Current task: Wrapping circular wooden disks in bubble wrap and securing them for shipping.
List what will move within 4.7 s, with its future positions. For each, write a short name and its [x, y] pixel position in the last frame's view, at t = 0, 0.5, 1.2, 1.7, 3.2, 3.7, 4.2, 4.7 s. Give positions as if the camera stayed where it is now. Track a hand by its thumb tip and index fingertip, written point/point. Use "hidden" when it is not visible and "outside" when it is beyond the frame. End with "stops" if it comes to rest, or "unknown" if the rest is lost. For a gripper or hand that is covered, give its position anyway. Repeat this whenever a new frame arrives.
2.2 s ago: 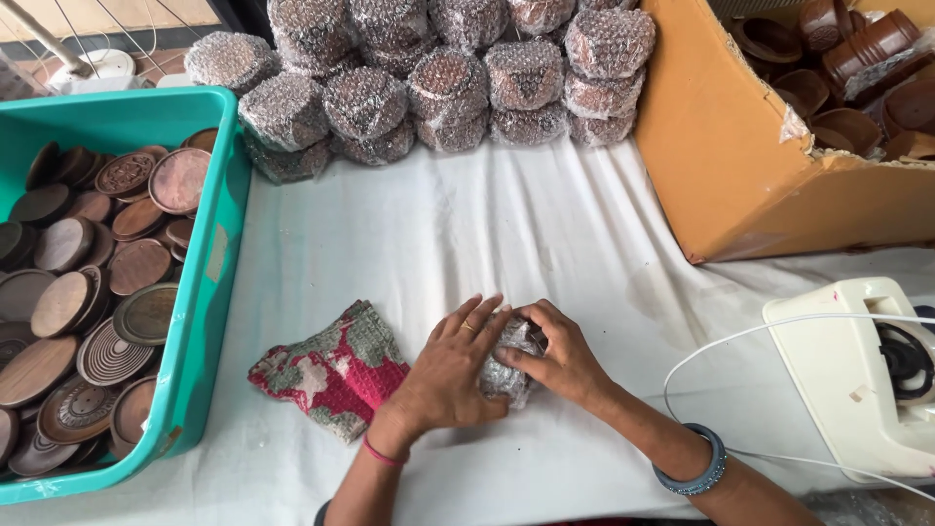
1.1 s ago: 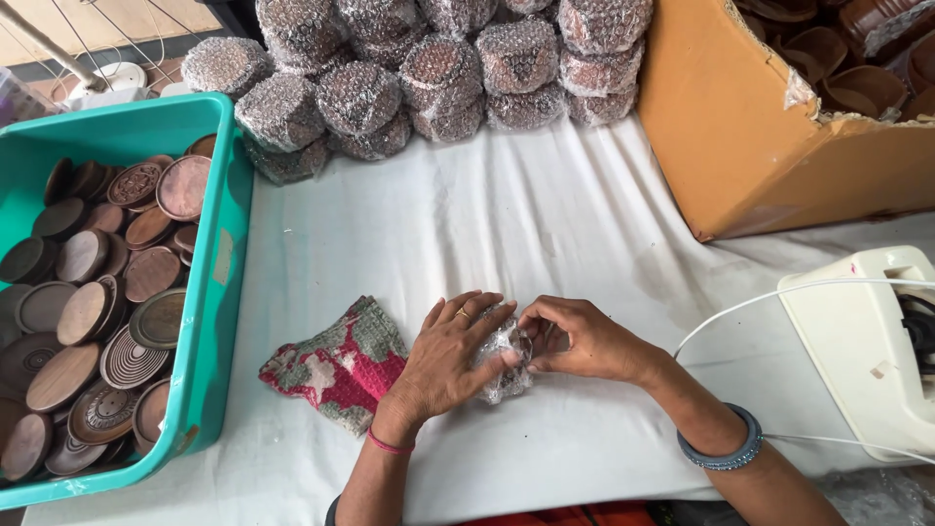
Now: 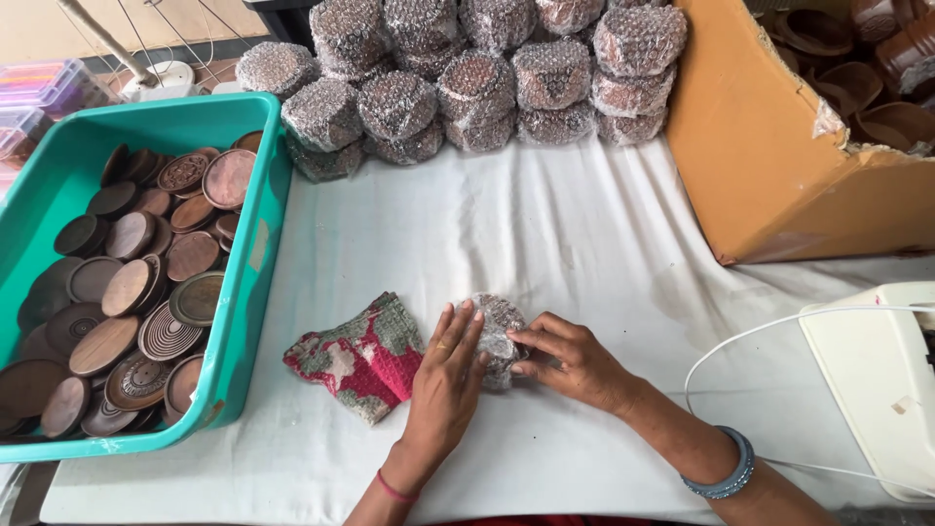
left hand: [485, 356]/[478, 316] [493, 342]/[488, 301] [493, 346]/[499, 308] [503, 380]/[503, 316] [509, 367]/[503, 304] [510, 368]/[499, 303] stops
right hand: [517, 375]/[505, 333] [522, 377]/[506, 331] [508, 367]/[513, 363] [503, 361]/[512, 353] [516, 356]/[507, 348] [510, 368]/[497, 346] [518, 365]/[502, 335] [510, 362]/[503, 338]

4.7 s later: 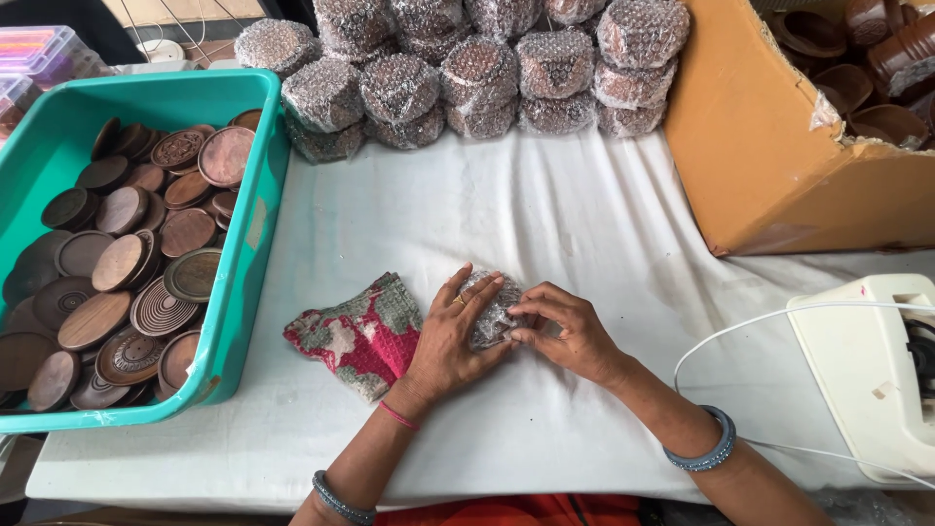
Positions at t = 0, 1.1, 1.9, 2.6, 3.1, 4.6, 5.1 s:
bubble-wrapped bundle of wooden disks: [492, 310] [495, 313] [486, 310] [486, 308] [484, 312] [524, 296] [521, 293]
left hand: [516, 345]/[500, 279] [515, 344]/[506, 274] [503, 343]/[499, 282] [503, 344]/[510, 294] [507, 341]/[510, 297] [524, 319]/[535, 313] [522, 319]/[537, 317]
right hand: [513, 338]/[507, 314] [519, 312]/[530, 316] [516, 334]/[512, 316] [518, 328]/[505, 322] [516, 339]/[505, 320] outside outside

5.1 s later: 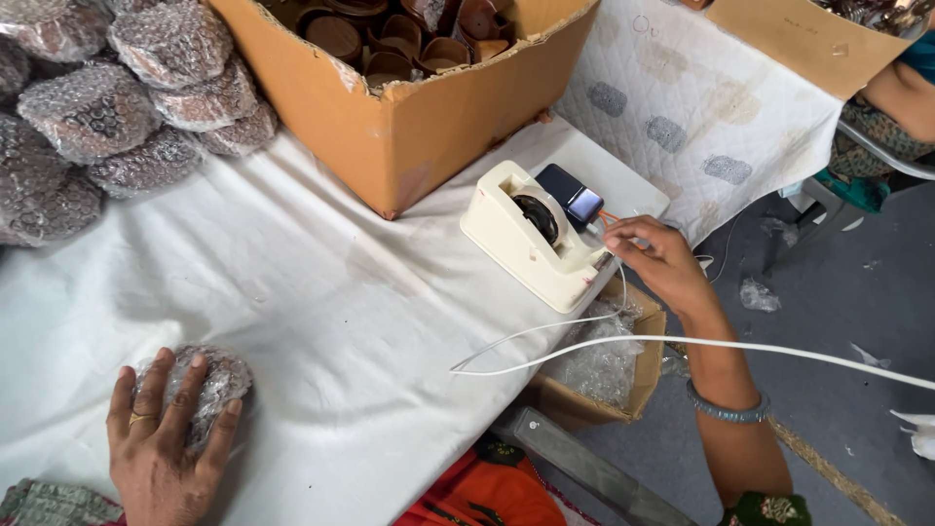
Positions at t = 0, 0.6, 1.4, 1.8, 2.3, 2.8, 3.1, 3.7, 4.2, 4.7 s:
bubble-wrapped bundle of wooden disks: [199, 392] [193, 396] [198, 395] [198, 400] [184, 400] [164, 400] stops
left hand: [222, 414]/[236, 400] [228, 404]/[213, 375] [223, 405]/[226, 384] [229, 410]/[223, 383] [218, 412]/[215, 391] [207, 408]/[163, 355] [208, 405]/[169, 356] [190, 397]/[175, 358] [200, 394]/[183, 358] [221, 405]/[183, 356]
right hand: [614, 242]/[606, 237] [588, 242]/[580, 242] [621, 253]/[617, 259] [616, 280]/[615, 289] [630, 336]/[625, 332] [344, 458]/[362, 428] [261, 425]/[277, 400] [228, 394]/[235, 379] [248, 403]/[263, 390] [234, 364]/[244, 371]

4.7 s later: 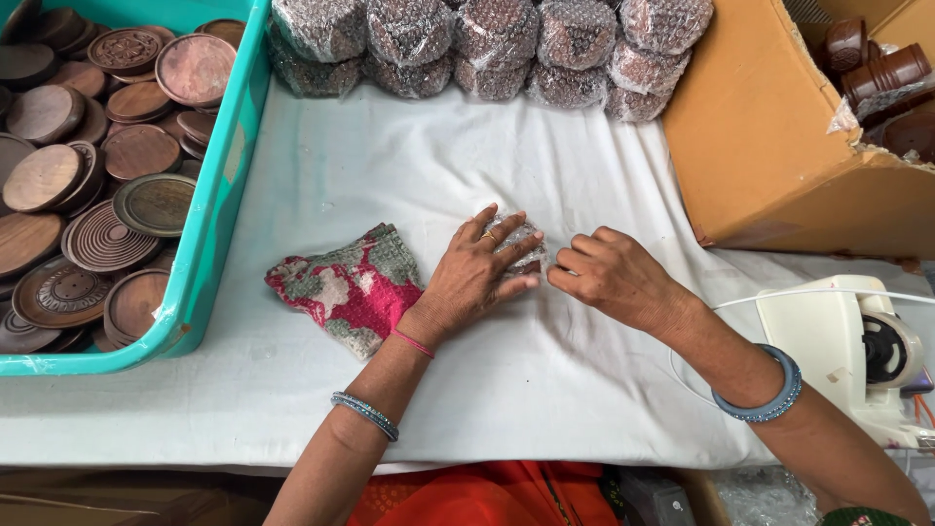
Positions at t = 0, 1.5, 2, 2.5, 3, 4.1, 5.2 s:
left hand: [539, 287]/[538, 234] [531, 282]/[536, 239] [536, 280]/[543, 238] [537, 287]/[530, 206] [535, 287]/[529, 207] [529, 285]/[528, 269] [515, 254]/[507, 210]
right hand: [572, 269]/[577, 280] [557, 275]/[538, 266] [552, 273]/[547, 267] [540, 260]/[548, 255] [561, 280]/[544, 275] [529, 247]/[527, 230] [542, 248]/[546, 221]

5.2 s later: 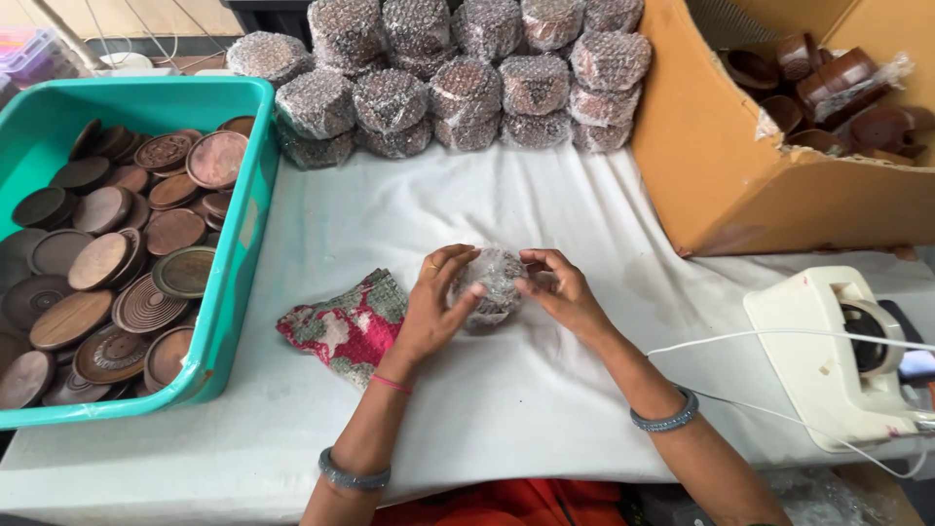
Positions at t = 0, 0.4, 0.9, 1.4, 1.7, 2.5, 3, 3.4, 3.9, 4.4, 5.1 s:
bubble-wrapped bundle of wooden disks: [489, 286] [489, 285] [495, 281] [495, 290] [501, 288] [502, 292] [496, 291] [515, 291] [497, 282] [483, 292] [480, 287]
left hand: [486, 291]/[477, 253] [484, 346]/[496, 270] [494, 325]/[495, 280] [486, 329]/[493, 289] [495, 326]/[493, 290] [497, 325]/[494, 291] [482, 323]/[487, 288] [497, 320]/[501, 293] [501, 309]/[500, 273] [489, 318]/[487, 286] [490, 316]/[485, 285]
right hand: [517, 284]/[520, 258] [505, 334]/[508, 248] [517, 314]/[529, 249] [819, 525]/[805, 509] outside outside outside outside outside/[703, 523] [502, 341]/[516, 331] [500, 321]/[509, 309]

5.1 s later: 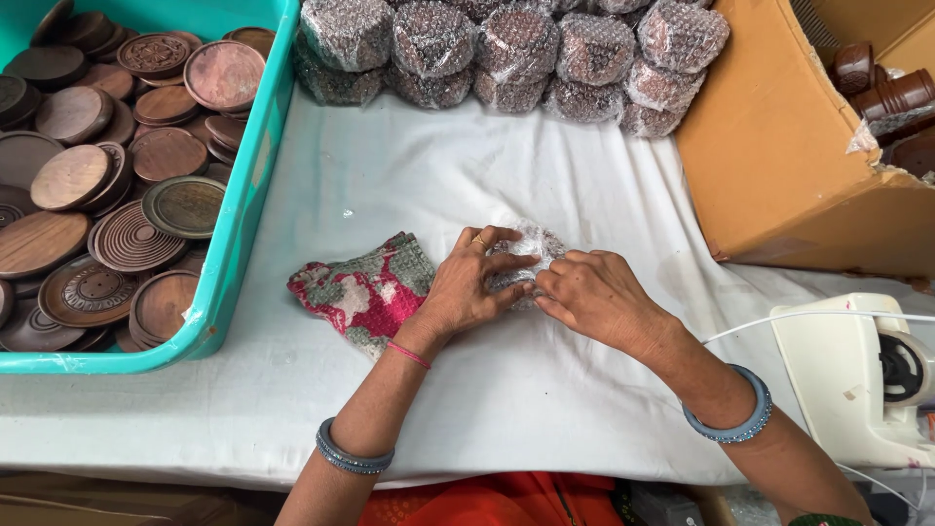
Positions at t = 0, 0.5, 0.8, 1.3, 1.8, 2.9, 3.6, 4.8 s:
bubble-wrapped bundle of wooden disks: [524, 263] [523, 268] [527, 271] [536, 271] [539, 262] [540, 271] [540, 276] [536, 268]
left hand: [533, 296]/[530, 261] [530, 310]/[532, 269] [533, 309]/[536, 270] [534, 311]/[532, 253] [533, 307]/[507, 217] [527, 313]/[549, 231] [549, 315]/[556, 258] [555, 298]/[544, 265]
right hand: [541, 303]/[554, 291] [558, 292]/[559, 280] [541, 278]/[549, 267] [547, 278]/[557, 237] [589, 253]/[582, 240] [579, 270]/[570, 240] [575, 284]/[571, 278] [577, 282]/[583, 266]

